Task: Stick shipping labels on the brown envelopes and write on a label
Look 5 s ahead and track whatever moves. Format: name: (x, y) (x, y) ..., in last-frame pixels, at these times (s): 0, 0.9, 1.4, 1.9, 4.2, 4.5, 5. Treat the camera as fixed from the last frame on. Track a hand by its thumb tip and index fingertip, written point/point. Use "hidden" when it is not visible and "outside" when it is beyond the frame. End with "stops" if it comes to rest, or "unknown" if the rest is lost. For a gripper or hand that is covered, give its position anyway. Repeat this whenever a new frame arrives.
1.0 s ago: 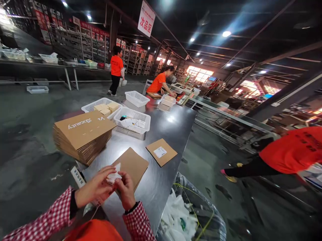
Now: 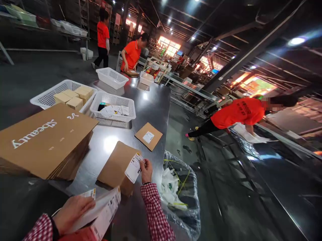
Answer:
brown envelope: (118, 167) (118, 167) (119, 166) (150, 133) stops
strip of label backing paper: (95, 206) (89, 210) (97, 197) (102, 189) (95, 191) (96, 191) (100, 192)
white shipping label: (134, 167) (119, 170) (119, 169) (149, 133) stops
right hand: (139, 161)/(140, 161) (122, 167)/(126, 160) (129, 183)/(134, 177) (159, 149)/(158, 145) (124, 168)/(127, 161) (118, 168)/(123, 160) (132, 174)/(135, 173)

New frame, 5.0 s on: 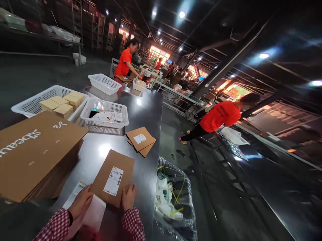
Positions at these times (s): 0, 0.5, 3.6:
brown envelope: (114, 177) (142, 141) hidden
brown envelope: hidden (120, 181) (139, 143)
strip of label backing paper: (88, 209) (102, 205) (85, 215)
white shipping label: (113, 181) (141, 142) hidden
left hand: (92, 195)/(94, 198) (95, 181)/(88, 195) (97, 192)/(98, 198)
right hand: (124, 185)/(127, 183) (142, 158)/(137, 154) (139, 162)/(140, 160)

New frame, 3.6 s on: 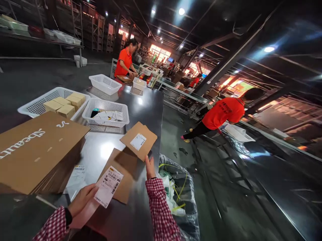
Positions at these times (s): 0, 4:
strip of label backing paper: (88, 208) (78, 213)
white shipping label: (108, 186) (139, 134)
left hand: (99, 186)/(100, 193) (78, 191)/(80, 181)
right hand: (139, 159)/(140, 157) (104, 161)/(103, 164)

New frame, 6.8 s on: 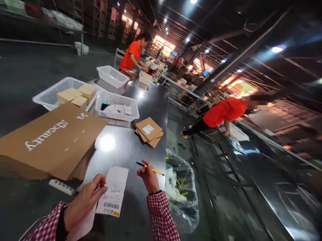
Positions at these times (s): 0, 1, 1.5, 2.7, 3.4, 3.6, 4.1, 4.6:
white shipping label: (113, 191) (132, 161) stops
yellow pen: (150, 169) (145, 173) (142, 168) stops
left hand: (107, 185)/(104, 188) (123, 166)/(129, 158) (126, 166)/(129, 157) stops
right hand: (149, 160)/(143, 159) (141, 165)/(141, 163) (135, 163)/(134, 165) stops

